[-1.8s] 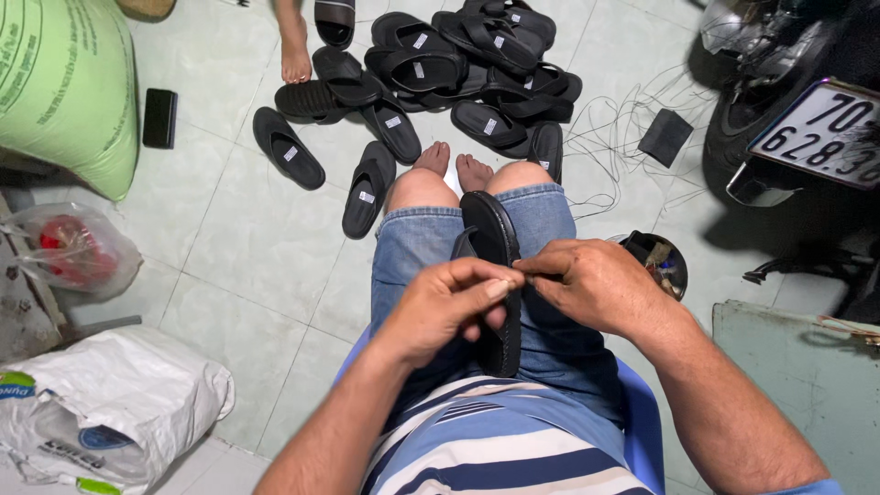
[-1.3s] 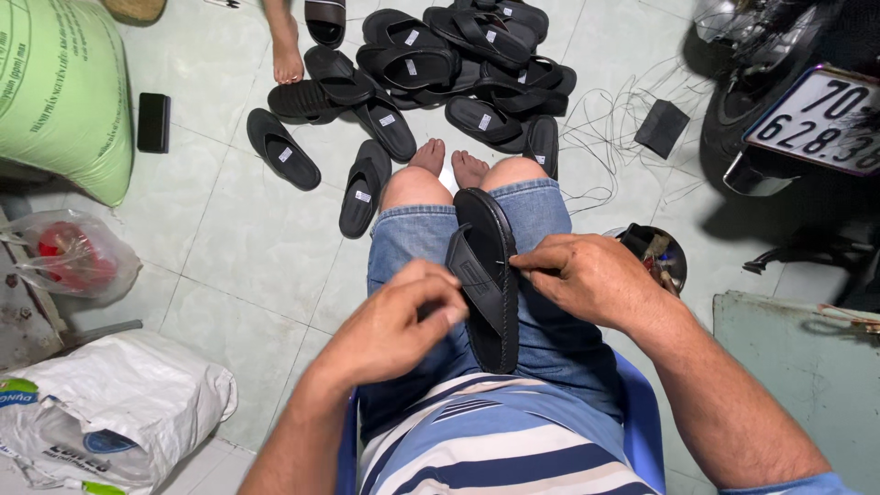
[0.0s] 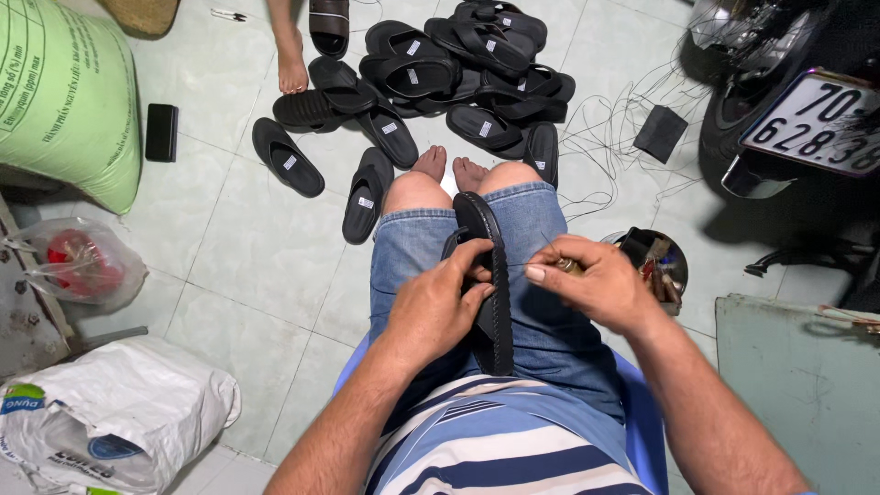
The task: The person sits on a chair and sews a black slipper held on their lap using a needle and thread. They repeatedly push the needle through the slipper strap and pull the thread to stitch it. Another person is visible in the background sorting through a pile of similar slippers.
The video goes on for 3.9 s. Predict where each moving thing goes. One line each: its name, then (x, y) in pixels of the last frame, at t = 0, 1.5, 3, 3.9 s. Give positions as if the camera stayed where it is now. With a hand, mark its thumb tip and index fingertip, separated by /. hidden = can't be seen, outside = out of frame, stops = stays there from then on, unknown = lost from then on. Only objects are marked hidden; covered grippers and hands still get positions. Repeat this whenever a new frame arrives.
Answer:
sewing awl with brass handle: (565, 264) (549, 266) (517, 261) (523, 264)
left hand: (486, 291)/(490, 243) (468, 276)/(472, 238) (500, 277)/(498, 266) (486, 284)/(495, 277)
right hand: (530, 273)/(532, 269) (518, 270)/(513, 263) stops

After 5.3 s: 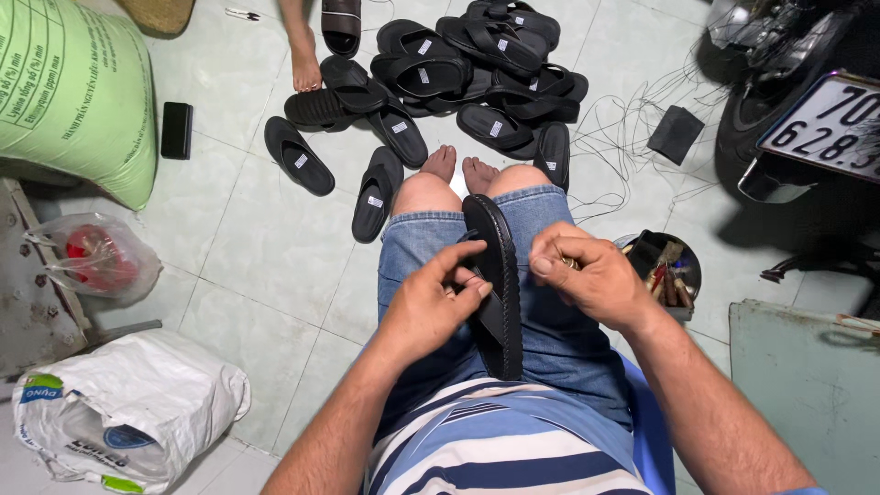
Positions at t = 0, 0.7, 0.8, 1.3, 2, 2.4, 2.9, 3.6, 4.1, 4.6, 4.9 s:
sewing awl with brass handle: (568, 261) (708, 209) (586, 245) (562, 261) (549, 270) (548, 307) (575, 282) (524, 284) (528, 283) (521, 278) (529, 282)
left hand: (481, 294)/(483, 249) (468, 288)/(462, 294) (462, 294)/(458, 308) (421, 226)/(442, 235) (490, 290)/(488, 254) (503, 323)/(492, 276) (488, 299)/(493, 295) (508, 300)/(501, 279) (516, 291)/(512, 286) (511, 291)/(510, 285) (480, 322)/(474, 319)
right hand: (528, 263)/(547, 289) (740, 141)/(733, 146) (586, 250)/(579, 207) (531, 263)/(522, 258) (519, 275)/(513, 269) (515, 305)/(514, 299) (540, 289)/(532, 263) (541, 295)/(523, 284) (548, 294)/(525, 284) (536, 288)/(524, 280) (533, 292)/(520, 284)

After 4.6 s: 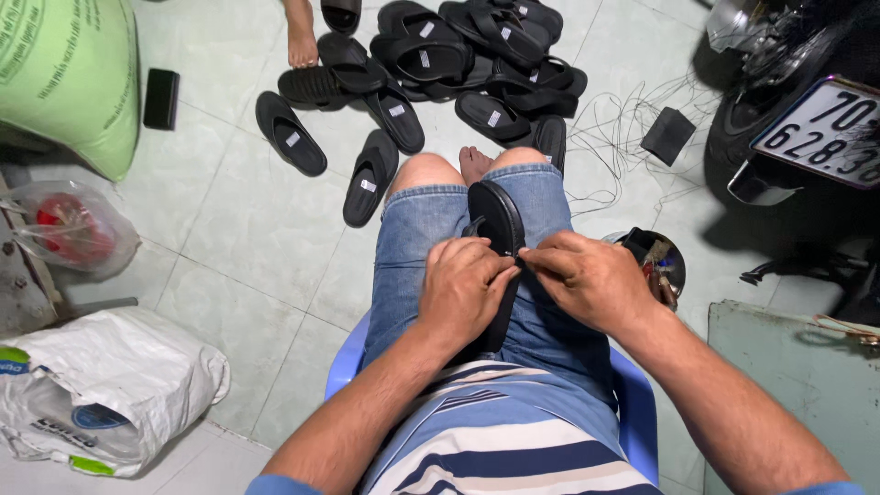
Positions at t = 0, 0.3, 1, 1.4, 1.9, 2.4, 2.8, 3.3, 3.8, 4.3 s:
black flip-flop slipper: (505, 254) (503, 265) (499, 270) (504, 265) (496, 260) (494, 265) (513, 278) (501, 268) (495, 263) (504, 266)
sewing awl with brass handle: (524, 257) (532, 261) (578, 247) (560, 269) (530, 276) (695, 215) (557, 255) (565, 266) (560, 262) (526, 259)
black sewing thread: hidden hidden (545, 250) (524, 267) (535, 258) (545, 249) (534, 254) (520, 261) (440, 266) hidden
left hand: (513, 269)/(513, 264) (484, 297)/(478, 294) (506, 255)/(524, 238) (500, 277)/(519, 228) (498, 283)/(493, 234) (485, 289)/(471, 296) (477, 282)/(501, 296) (493, 270)/(502, 248) (249, 193)/(222, 194) (507, 270)/(504, 260)
right hand: (538, 268)/(527, 259) (536, 271)/(523, 263) (612, 274)/(571, 245) (532, 276)/(529, 273) (506, 273)/(499, 266) (763, 183)/(761, 149) (530, 256)/(527, 251) (533, 263)/(526, 258) (557, 271)/(539, 248) (552, 274)/(527, 261)

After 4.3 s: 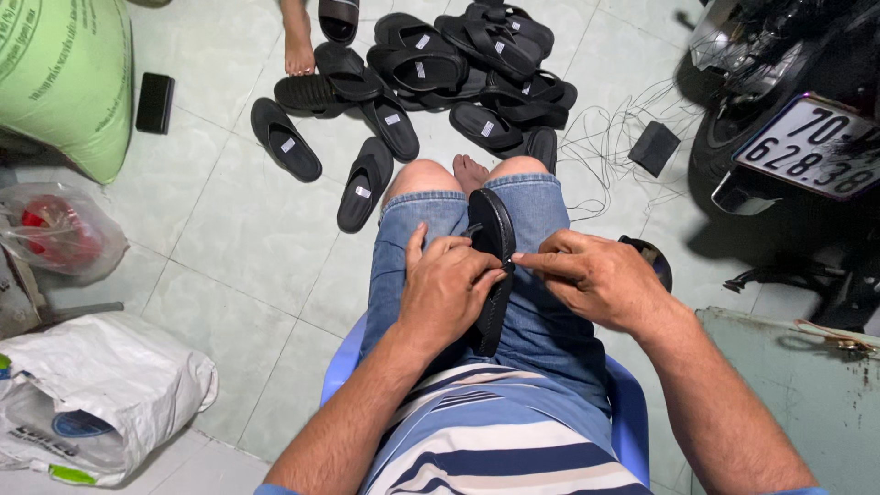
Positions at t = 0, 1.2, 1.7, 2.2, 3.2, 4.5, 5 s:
sewing awl with brass handle: (520, 263) (524, 261) (524, 262) (563, 258) (561, 296) (550, 265) (561, 264)
left hand: (502, 273)/(499, 264) (484, 299)/(485, 299) (498, 275)/(510, 244) (496, 273)/(514, 231) (486, 287)/(494, 241) (474, 303)/(481, 301) (496, 269)/(498, 258)
right hand: (545, 277)/(521, 264) (529, 274)/(518, 264) (529, 273)/(517, 260) (529, 262)/(526, 250) (545, 249)/(539, 254) (524, 263)/(518, 253) (529, 267)/(521, 259)

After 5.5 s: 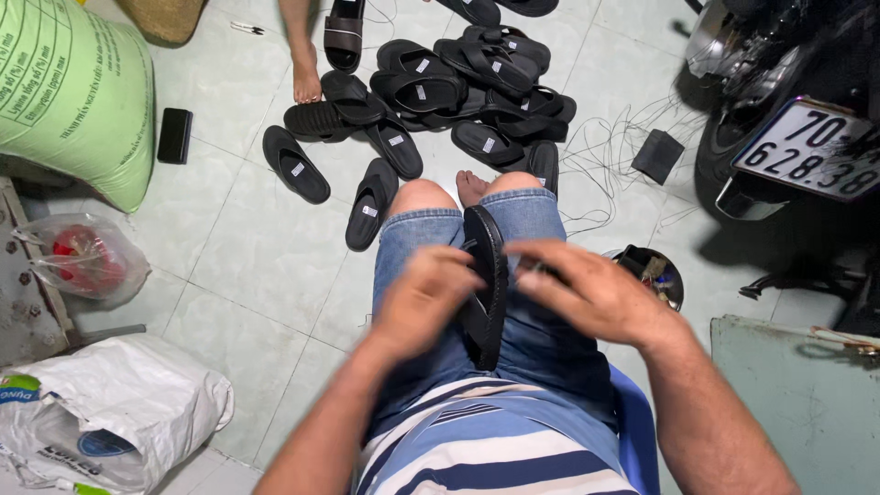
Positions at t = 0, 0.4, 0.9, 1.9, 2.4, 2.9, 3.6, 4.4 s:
sewing awl with brass handle: (535, 264) (513, 271) (519, 268) (528, 270) (559, 260) (541, 284) (715, 227) (551, 267)
black sewing thread: (480, 278) (456, 279) hidden hidden (532, 257) (503, 279) (529, 267) (506, 270)
left hand: (467, 280)/(477, 279) (424, 274)/(439, 258) (503, 280)/(503, 275) (503, 264)/(512, 252) (495, 260)/(515, 243) (483, 299)/(492, 258) (478, 281)/(488, 289) (488, 279)/(492, 268)
right hand: (517, 278)/(507, 250) (531, 280)/(512, 270) (537, 281)/(517, 270) (530, 277)/(517, 268) (569, 276)/(547, 251) (528, 261)/(520, 279) (747, 164)/(734, 154) (520, 272)/(518, 268)

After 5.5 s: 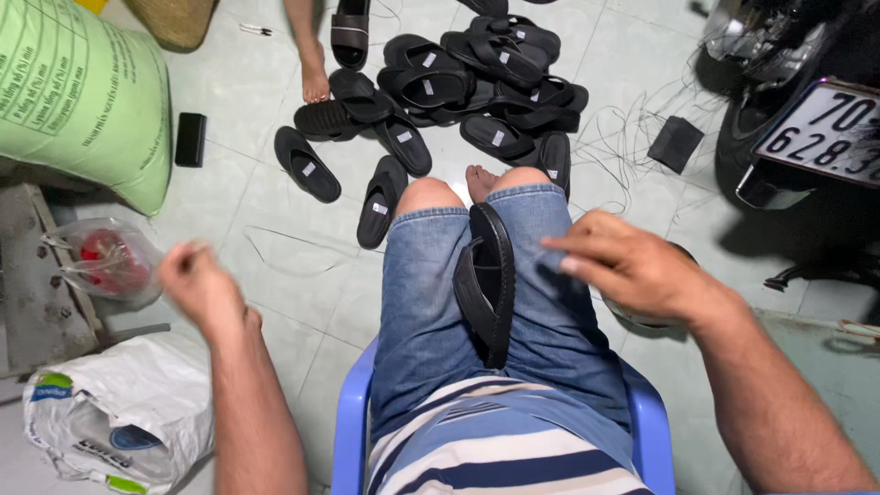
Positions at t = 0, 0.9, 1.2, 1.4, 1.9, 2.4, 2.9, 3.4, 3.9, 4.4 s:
black flip-flop slipper: (487, 285) (499, 269) (496, 265) (494, 266) (494, 286) (497, 281) (493, 282) (489, 289) (490, 283) (480, 286)
sewing awl with brass handle: (562, 254) (520, 260) (518, 258) (517, 257) (528, 262) (571, 240) (577, 243) (521, 273) (694, 203) (553, 255)
black sewing thread: (327, 252) hidden hidden hidden hidden (540, 246) (526, 255) (531, 257) (537, 258) hidden
left hand: (205, 252)/(191, 245) (510, 274)/(505, 268) (508, 273)/(505, 264) (506, 273)/(505, 266) (494, 264)/(505, 256) (497, 257)/(516, 243) (491, 283)/(495, 252) (484, 279)/(484, 243) (485, 280)/(485, 291) (468, 255)/(485, 252)
right hand: (564, 265)/(544, 243) (545, 275)/(521, 263) (536, 266)/(514, 256) (530, 264)/(516, 256) (530, 271)/(516, 263) (590, 264)/(550, 242) (544, 247)/(542, 247) (497, 274)/(489, 264) (711, 155)/(697, 145) (527, 257)/(515, 249)

